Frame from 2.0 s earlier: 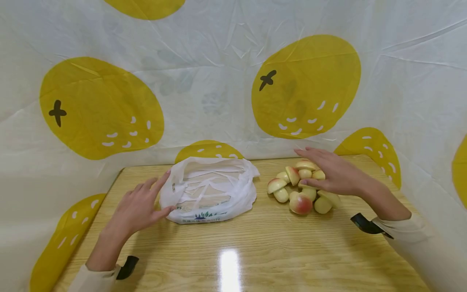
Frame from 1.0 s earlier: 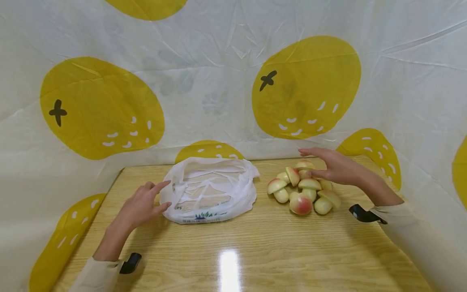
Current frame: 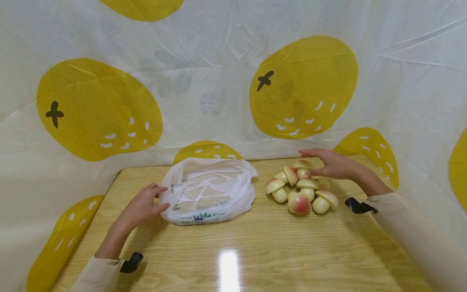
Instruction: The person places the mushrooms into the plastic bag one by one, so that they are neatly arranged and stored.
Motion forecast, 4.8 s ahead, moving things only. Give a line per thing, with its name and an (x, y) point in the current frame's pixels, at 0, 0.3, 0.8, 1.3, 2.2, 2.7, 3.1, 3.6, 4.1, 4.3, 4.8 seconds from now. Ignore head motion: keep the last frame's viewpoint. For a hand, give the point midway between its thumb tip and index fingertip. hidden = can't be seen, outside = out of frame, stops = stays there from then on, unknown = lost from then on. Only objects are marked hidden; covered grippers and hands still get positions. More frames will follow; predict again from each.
cream mushroom with red-tipped cap: (303, 169) (303, 169) (303, 169) (303, 169) (303, 168) (303, 167) (305, 165) (305, 162) (302, 160) (300, 158) (291, 157)
right hand: (308, 163) (309, 164) (307, 165) (305, 166) (304, 167) (304, 166) (306, 164) (305, 159) (304, 156) (302, 155) (293, 154)

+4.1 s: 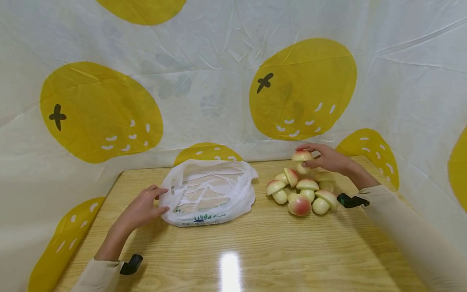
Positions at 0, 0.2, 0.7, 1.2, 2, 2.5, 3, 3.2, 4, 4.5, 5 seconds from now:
cream mushroom with red-tipped cap: (302, 161) (299, 159) (291, 158) (283, 160) (266, 162) (253, 166) (240, 168) (235, 170) (216, 171) (206, 173) (198, 175)
right hand: (304, 158) (302, 157) (293, 155) (286, 157) (268, 160) (255, 165) (242, 167) (237, 168) (217, 169) (207, 171) (199, 173)

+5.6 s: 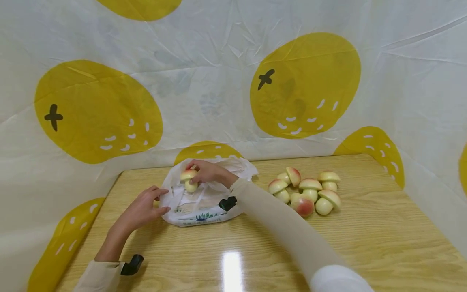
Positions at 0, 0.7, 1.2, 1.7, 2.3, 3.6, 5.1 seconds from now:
right hand: (192, 177) (191, 179) (193, 177) (202, 177) (224, 171) (273, 172) (297, 172)

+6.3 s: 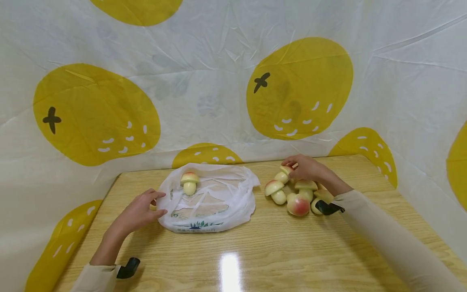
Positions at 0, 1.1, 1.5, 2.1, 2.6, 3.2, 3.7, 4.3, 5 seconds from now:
cream mushroom with red-tipped cap: (285, 174) (284, 175) (286, 175) (286, 170) (279, 163) (262, 160) (244, 163) (227, 169) (216, 172)
right hand: (290, 171) (287, 171) (288, 173) (287, 167) (280, 161) (264, 157) (247, 160) (228, 168) (218, 170)

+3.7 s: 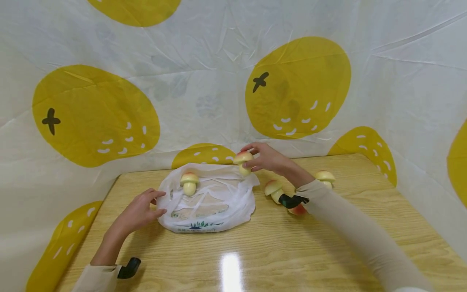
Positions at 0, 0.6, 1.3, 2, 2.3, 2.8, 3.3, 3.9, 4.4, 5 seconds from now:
cream mushroom with red-tipped cap: (244, 162) (227, 169) (215, 172) (209, 178) (209, 179) (208, 180) (204, 182) stops
right hand: (246, 160) (228, 167) (218, 170) (211, 176) (211, 177) (210, 175) (208, 178) (209, 176) (211, 177) (213, 178)

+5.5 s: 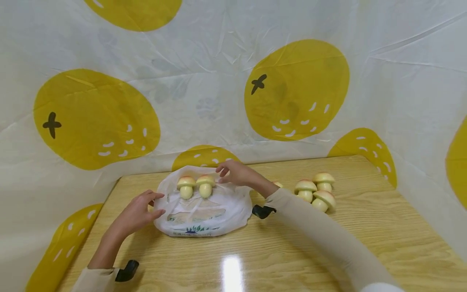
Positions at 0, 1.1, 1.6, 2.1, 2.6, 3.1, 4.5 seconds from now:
cream mushroom with red-tipped cap: (277, 187) (277, 187) (277, 187) (277, 187) (275, 193) (274, 191) (248, 172)
right hand: (222, 178) (257, 180) (270, 186) (280, 189) (278, 190) (276, 189) (249, 171)

